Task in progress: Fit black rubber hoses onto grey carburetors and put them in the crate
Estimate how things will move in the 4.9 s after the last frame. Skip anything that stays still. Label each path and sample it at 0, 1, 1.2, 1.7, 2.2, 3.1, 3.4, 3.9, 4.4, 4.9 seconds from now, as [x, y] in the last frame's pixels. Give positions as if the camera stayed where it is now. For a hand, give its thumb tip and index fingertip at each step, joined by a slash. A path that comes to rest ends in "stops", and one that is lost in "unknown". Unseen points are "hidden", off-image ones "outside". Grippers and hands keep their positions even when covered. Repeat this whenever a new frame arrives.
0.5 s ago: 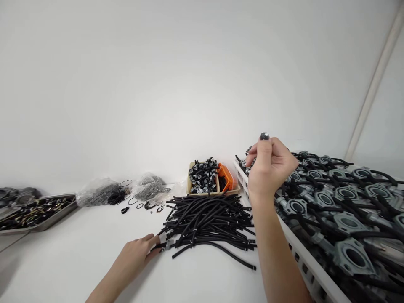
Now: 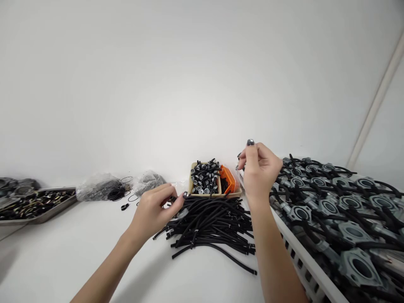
metal cap with curved black rubber sleeve: [177, 210] [164, 188] [170, 190] [185, 179] [179, 181] [182, 178] [179, 177] [180, 182] [176, 185] [177, 186]
left hand: [178, 194]/[170, 208] [166, 170]/[162, 185] [170, 172]/[166, 187] [170, 175]/[172, 197] [160, 180]/[166, 202] [189, 186]/[173, 200] [155, 180]/[176, 195] [168, 188]/[187, 172] [169, 177]/[196, 183] [167, 169]/[201, 182]
right hand: [247, 142]/[240, 160] [170, 185]/[170, 193] [169, 192]/[170, 195] [193, 183]/[193, 185] [188, 171]/[181, 178] [186, 167]/[183, 173] [186, 166]/[182, 172] [186, 173]/[182, 178] [180, 185]/[178, 178] [178, 197]/[175, 181]

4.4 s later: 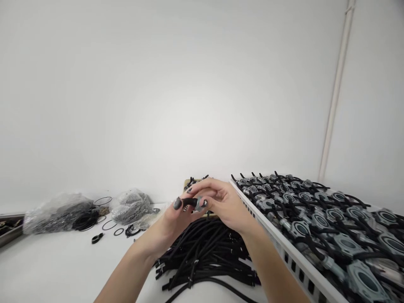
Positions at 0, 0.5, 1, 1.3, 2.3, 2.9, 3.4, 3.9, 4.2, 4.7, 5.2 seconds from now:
metal cap with curved black rubber sleeve: [191, 202] [187, 204] [185, 200] [194, 194] [201, 191] [207, 186] [217, 181] [222, 183] [226, 183] [220, 187] [211, 193]
grey metal carburetor: hidden hidden hidden hidden hidden [76, 279] [76, 279] [76, 279] [72, 289] hidden outside
left hand: [183, 193]/[208, 200] [178, 185]/[211, 198] [182, 182]/[194, 213] [188, 186]/[199, 207] [203, 189]/[213, 182] [187, 180]/[201, 183] [186, 234]/[186, 230] unknown
right hand: [198, 202]/[190, 194] [189, 216]/[184, 198] [190, 195]/[182, 192] [194, 186]/[185, 198] [193, 189]/[202, 194] [204, 179]/[201, 174] [212, 175]/[213, 173] [220, 176]/[219, 174] [223, 176]/[222, 173] [218, 179]/[217, 176] [213, 190]/[205, 187]

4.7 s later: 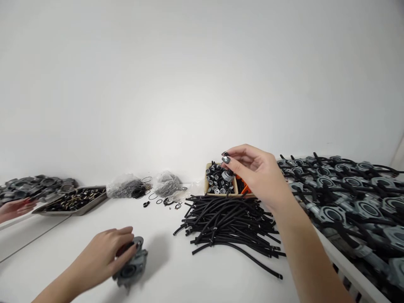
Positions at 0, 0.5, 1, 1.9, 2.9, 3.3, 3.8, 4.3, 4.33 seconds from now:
metal cap with curved black rubber sleeve: [226, 166] [217, 171] [224, 168] [232, 161] [249, 142] [261, 141] [256, 144] [247, 142] [246, 142]
grey metal carburetor: hidden [208, 284] [224, 273] [220, 264] [197, 157] [223, 168] [236, 177] [226, 175] [225, 175]
left hand: [140, 242]/[127, 258] [208, 271]/[195, 281] [224, 265]/[214, 271] [220, 286]/[216, 241] [200, 160]/[169, 140] [215, 173]/[198, 145] [234, 184]/[214, 153] stops
right hand: [224, 158]/[224, 157] [218, 169]/[211, 166] [225, 164]/[215, 162] [231, 158]/[225, 157] [244, 142]/[246, 136] [250, 144]/[246, 130] [253, 148]/[245, 134] [247, 146]/[237, 136] [246, 146]/[236, 136]

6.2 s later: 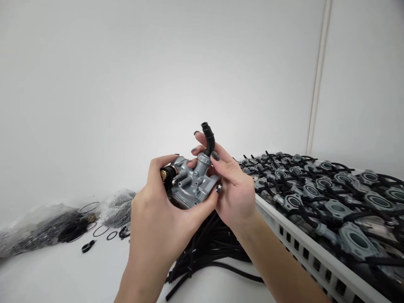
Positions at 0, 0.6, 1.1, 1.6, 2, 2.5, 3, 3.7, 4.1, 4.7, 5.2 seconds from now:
right hand: [210, 153]/[199, 136] [209, 151]/[199, 137] [208, 152]/[200, 138] [208, 153]/[201, 139] [205, 154]/[201, 140] [199, 159]/[200, 141] [214, 149]/[200, 144] [208, 157]/[201, 143] [204, 157]/[203, 145] [203, 157]/[206, 149] [216, 159]/[207, 146]

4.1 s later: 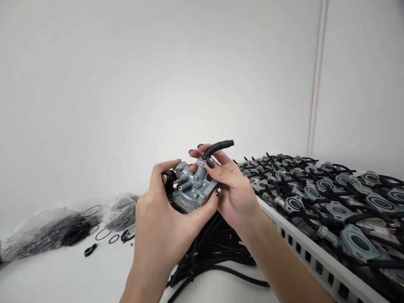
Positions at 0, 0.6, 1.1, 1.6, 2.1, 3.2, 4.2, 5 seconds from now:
right hand: [204, 161]/[203, 149] [203, 161]/[205, 153] [215, 162]/[207, 151] [214, 167]/[206, 149] [212, 166]/[208, 145] [204, 165]/[204, 143] [210, 164]/[208, 141] [199, 167]/[204, 143]

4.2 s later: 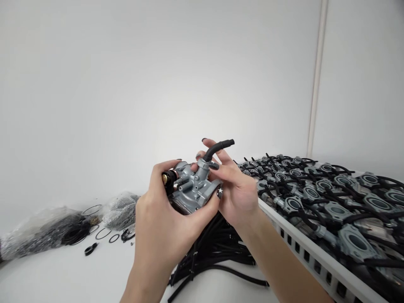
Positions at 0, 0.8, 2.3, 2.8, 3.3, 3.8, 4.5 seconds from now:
right hand: [210, 164]/[209, 142] [199, 167]/[204, 143] [210, 161]/[205, 146] [211, 161]/[206, 146] [211, 162]/[207, 146] [210, 161]/[206, 147] [204, 163]/[206, 146]

